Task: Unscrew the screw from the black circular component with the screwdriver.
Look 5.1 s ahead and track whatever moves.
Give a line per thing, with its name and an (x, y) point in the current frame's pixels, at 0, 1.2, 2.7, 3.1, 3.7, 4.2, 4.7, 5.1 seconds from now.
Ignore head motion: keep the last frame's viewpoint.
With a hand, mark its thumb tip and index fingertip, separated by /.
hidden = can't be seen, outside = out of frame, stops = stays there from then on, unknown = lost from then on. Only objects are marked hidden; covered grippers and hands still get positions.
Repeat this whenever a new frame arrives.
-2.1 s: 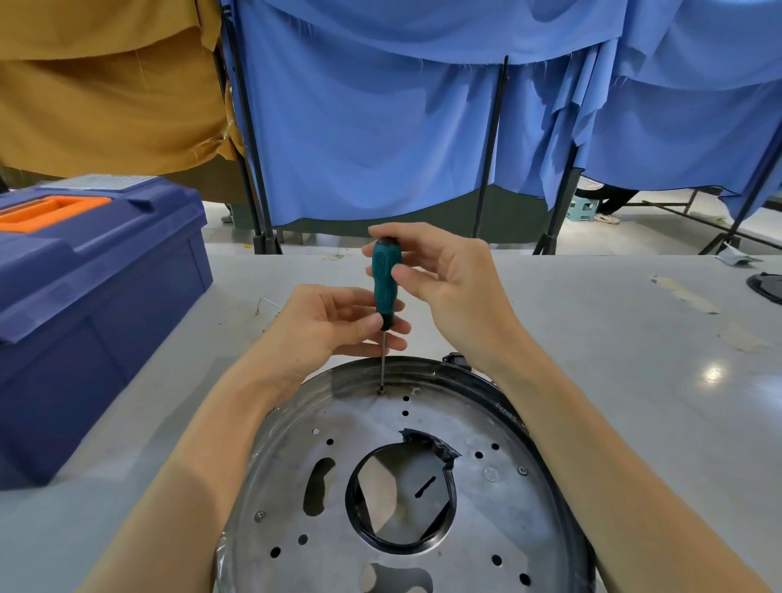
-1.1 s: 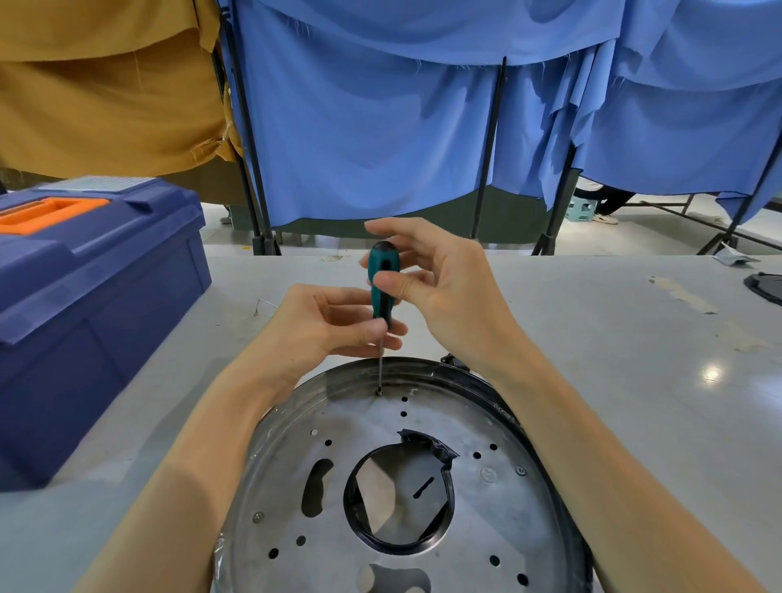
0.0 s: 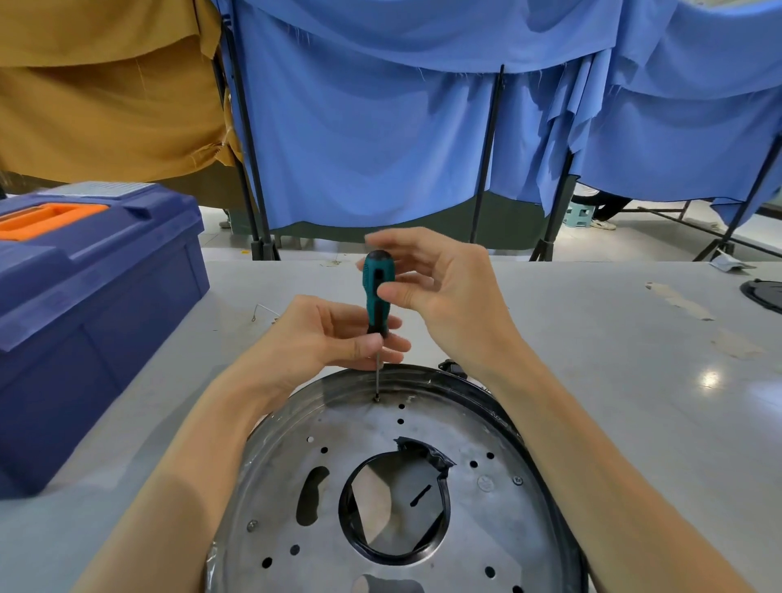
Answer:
right hand: (379, 290)/(366, 240) (364, 287)/(355, 247) (369, 284)/(361, 233) (384, 273)/(374, 236) (372, 286)/(365, 234) (379, 283)/(368, 245) (370, 289)/(365, 241) (382, 281)/(371, 234)

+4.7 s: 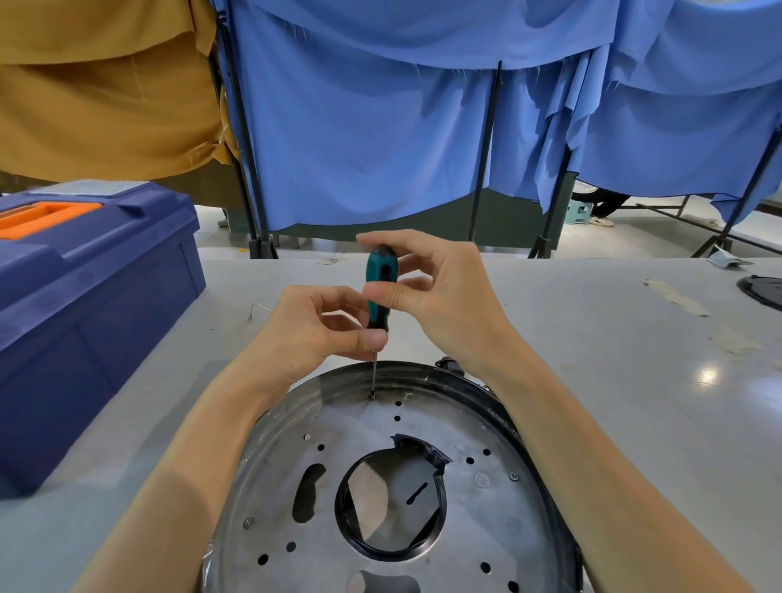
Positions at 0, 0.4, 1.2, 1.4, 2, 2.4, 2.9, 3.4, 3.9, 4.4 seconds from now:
teal-handled screwdriver: (379, 313) (377, 312) (375, 314) (376, 311) (382, 304) (439, 288) (428, 339) stops
left hand: (382, 339)/(381, 314) (379, 333)/(386, 310) (381, 342)/(381, 315) (380, 342)/(391, 322) (383, 339)/(381, 310) (375, 376)/(379, 367) (379, 389)/(380, 371) (383, 378)/(383, 378) (381, 373)/(376, 365) (351, 429)/(357, 411)
right hand: (364, 287)/(360, 239) (377, 279)/(365, 231) (360, 283)/(358, 248) (377, 278)/(363, 238) (377, 273)/(368, 236) (405, 301)/(394, 296) (419, 357)/(397, 355) stops

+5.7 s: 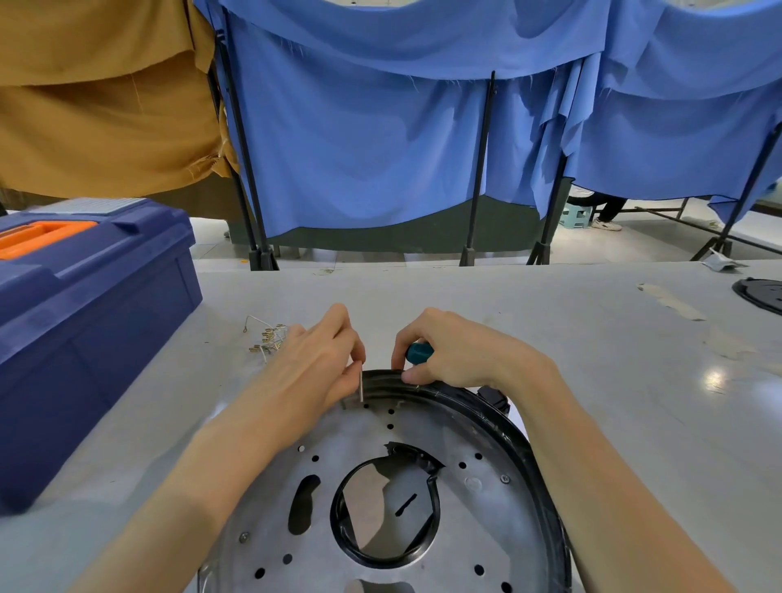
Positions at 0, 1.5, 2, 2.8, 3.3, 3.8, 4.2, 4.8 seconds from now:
teal-handled screwdriver: (420, 353) (546, 394) (509, 329) (464, 357) (462, 350) (452, 353) stops
black circular component with metal plate: (386, 517) (386, 516) (386, 514) (365, 484) (361, 483) (363, 491) (354, 497) (371, 510)
silver screw: (362, 386) (490, 366) (491, 374) stops
left hand: (368, 353)/(367, 353) (357, 388)/(364, 391) (356, 391)/(364, 390) (324, 375)/(325, 376) (331, 362)/(337, 353) (330, 369)/(336, 361) (333, 364)/(351, 353) (330, 374)/(337, 368)
right hand: (403, 370)/(394, 369) (500, 373)/(505, 372) (469, 328)/(492, 352) (424, 390)/(451, 381) (427, 380)/(438, 373) (423, 389)/(437, 375) (421, 391)/(429, 378) (431, 388)/(436, 381)

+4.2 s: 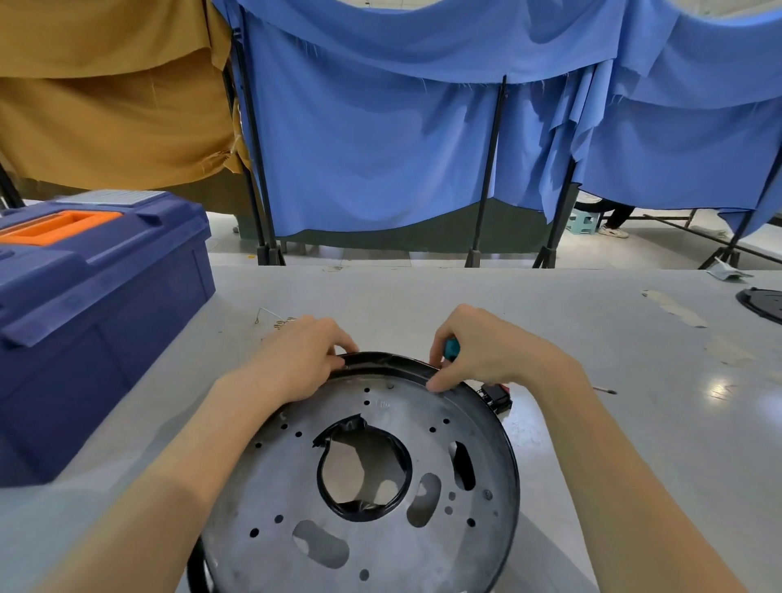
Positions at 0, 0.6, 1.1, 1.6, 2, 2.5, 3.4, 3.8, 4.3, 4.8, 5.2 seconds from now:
teal-handled screwdriver: (453, 350) (458, 350) (483, 296) (423, 305) (411, 319) (402, 320) (387, 320) (379, 321) stops
black circular component with metal plate: (363, 479) (378, 492) (403, 496) (389, 492) (388, 491) (391, 492) (393, 512) stops
silver screw: (367, 389) (367, 389) (367, 389) (367, 389) (367, 389) (347, 390) (358, 400) stops
left hand: (344, 355)/(361, 346) (341, 365)/(347, 359) (357, 369)/(364, 377) (364, 367)/(383, 355) (358, 376)/(390, 354) (356, 376)/(387, 346) (390, 317)/(405, 309) (395, 334)/(369, 324) (393, 335)/(379, 322) (393, 330)/(382, 326) (392, 324)/(405, 326)
right hand: (428, 383)/(435, 371) (438, 381)/(442, 375) (455, 261)/(445, 256) (431, 261)/(425, 266) (411, 282)/(411, 279) (397, 287)/(396, 285) (371, 287)/(383, 268) (369, 290)/(368, 249) (377, 293)/(361, 247) (376, 293)/(354, 249) (391, 295)/(362, 247)

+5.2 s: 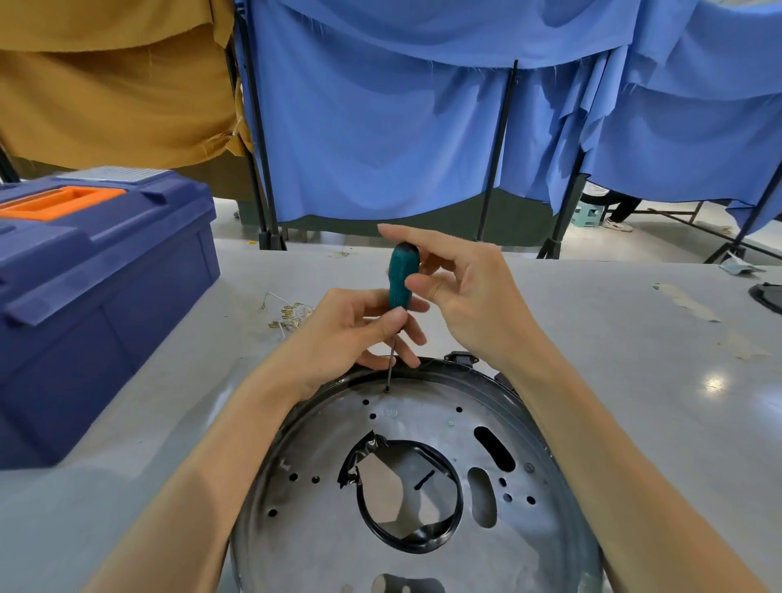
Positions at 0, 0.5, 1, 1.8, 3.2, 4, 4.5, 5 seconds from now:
left hand: (410, 310)/(423, 312) (408, 304)/(417, 310) (401, 309)/(418, 310) (408, 312)/(417, 317) (413, 329)/(395, 323) (411, 328)/(394, 316) (400, 315)/(405, 310) (400, 311)/(413, 308)
right hand: (410, 280)/(382, 229) (403, 274)/(397, 230) (403, 285)/(382, 247) (397, 281)/(382, 228) (381, 277)/(376, 247) (380, 278)/(374, 238) (392, 272)/(379, 231) (399, 275)/(381, 230)

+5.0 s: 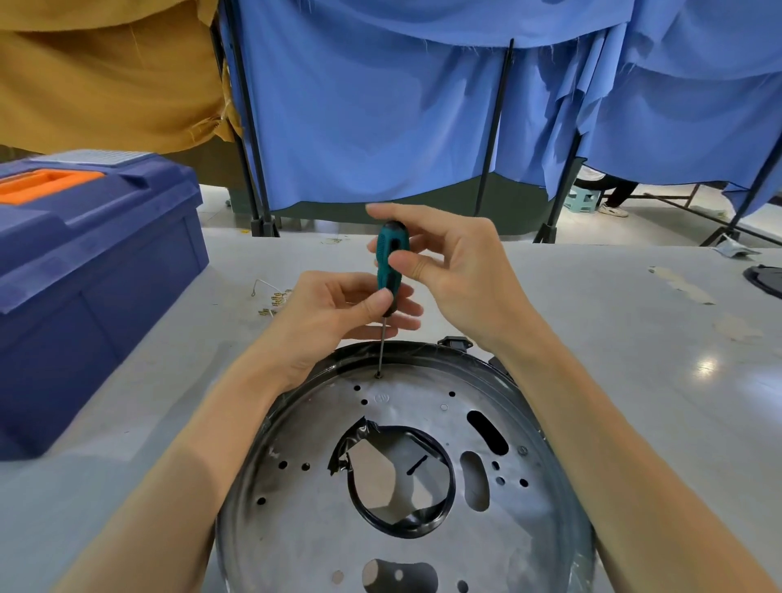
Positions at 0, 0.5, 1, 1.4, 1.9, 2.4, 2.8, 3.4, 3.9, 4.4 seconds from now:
left hand: (390, 294)/(404, 291) (395, 305)/(402, 295) (405, 317)/(397, 296) (403, 314)/(387, 301) (396, 294)/(401, 289) (389, 294)/(399, 288) (396, 301)/(393, 288) (393, 310)/(391, 295) (400, 316)/(390, 294) (391, 293)/(405, 292)
right hand: (389, 256)/(369, 209) (383, 257)/(364, 221) (364, 266)/(357, 225) (364, 262)/(357, 223) (379, 258)/(366, 210) (386, 259)/(372, 211) (392, 255)/(367, 215) (367, 260)/(363, 226) (383, 262)/(364, 209) (391, 255)/(367, 216)

